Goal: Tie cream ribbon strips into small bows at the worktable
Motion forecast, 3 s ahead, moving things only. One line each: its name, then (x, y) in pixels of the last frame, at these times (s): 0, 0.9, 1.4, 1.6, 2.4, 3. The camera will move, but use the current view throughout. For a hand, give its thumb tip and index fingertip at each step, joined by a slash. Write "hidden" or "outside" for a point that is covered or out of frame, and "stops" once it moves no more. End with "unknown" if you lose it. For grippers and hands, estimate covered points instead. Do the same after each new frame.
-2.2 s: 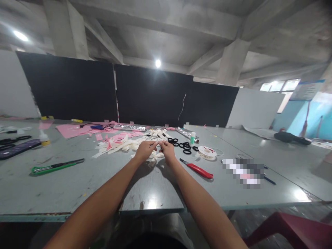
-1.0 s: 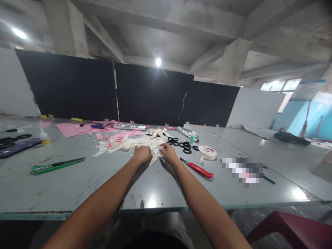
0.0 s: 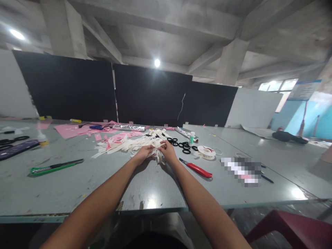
right hand: (159, 148)/(160, 144) (158, 147)/(160, 143) (156, 145)/(159, 151) (157, 146)/(160, 151) (157, 148)/(156, 150) (157, 147)/(158, 152)

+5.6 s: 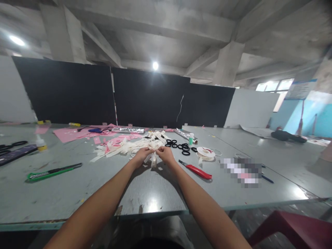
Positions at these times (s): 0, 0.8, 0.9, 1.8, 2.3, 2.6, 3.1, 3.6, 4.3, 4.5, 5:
left hand: (156, 150)/(154, 152) (155, 148)/(151, 149) (152, 145)/(148, 143) (155, 148)/(155, 149) (155, 149)/(155, 150) (155, 149)/(155, 150) (154, 147)/(154, 149) (156, 148)/(156, 149) (155, 149)/(155, 150) (153, 146)/(153, 148) (155, 145)/(152, 146)

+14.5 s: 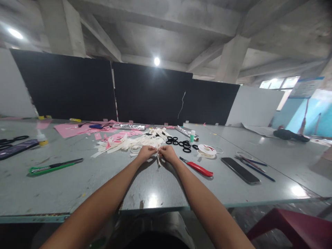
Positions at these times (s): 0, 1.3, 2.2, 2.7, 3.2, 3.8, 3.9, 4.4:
left hand: (157, 151)/(157, 152) (156, 151)/(156, 153) (156, 149)/(156, 152) (156, 148)/(156, 150) (156, 146)/(155, 147) (150, 150)/(153, 146) (150, 148)/(152, 141) (158, 145)/(157, 148)
right hand: (159, 149)/(159, 154) (158, 150)/(160, 155) (160, 148)/(161, 150) (160, 148)/(160, 150) (162, 145)/(162, 147) (163, 145)/(163, 146) (163, 145)/(162, 146) (159, 146)/(159, 148)

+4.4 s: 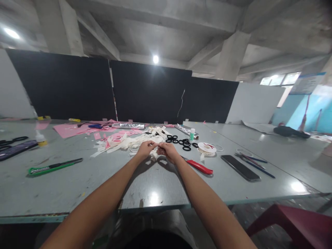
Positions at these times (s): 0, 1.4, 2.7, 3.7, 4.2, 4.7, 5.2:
left hand: (158, 144)/(156, 147) (157, 142)/(157, 142) (163, 152)/(160, 134) (155, 143)/(155, 143) (148, 139)/(148, 142) (151, 141)/(152, 143) (154, 143)/(153, 139)
right hand: (158, 144)/(158, 147) (159, 141)/(156, 148) (165, 140)/(164, 142) (160, 142)/(158, 142) (152, 150)/(156, 134) (155, 146)/(156, 137) (160, 142)/(160, 144)

